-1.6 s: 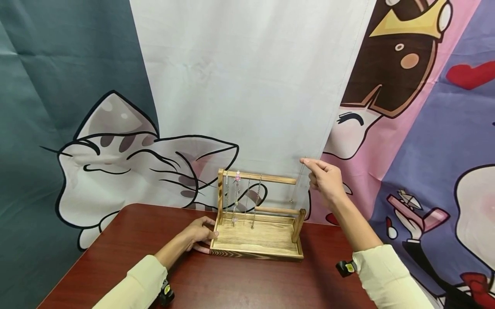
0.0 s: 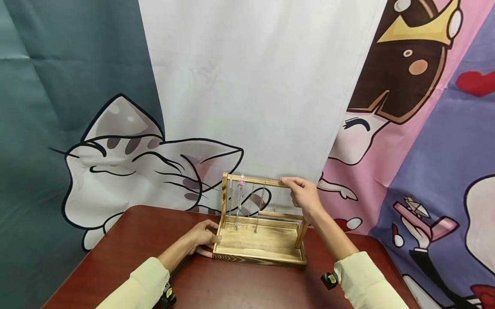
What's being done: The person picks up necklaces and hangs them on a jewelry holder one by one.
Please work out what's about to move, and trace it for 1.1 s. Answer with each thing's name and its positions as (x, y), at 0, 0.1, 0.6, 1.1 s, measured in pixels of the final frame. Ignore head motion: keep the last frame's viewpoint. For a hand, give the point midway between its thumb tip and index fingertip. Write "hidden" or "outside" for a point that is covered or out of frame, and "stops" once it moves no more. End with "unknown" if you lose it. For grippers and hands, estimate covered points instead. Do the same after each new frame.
right hand: (280, 180) (279, 182) (280, 190) (283, 198)

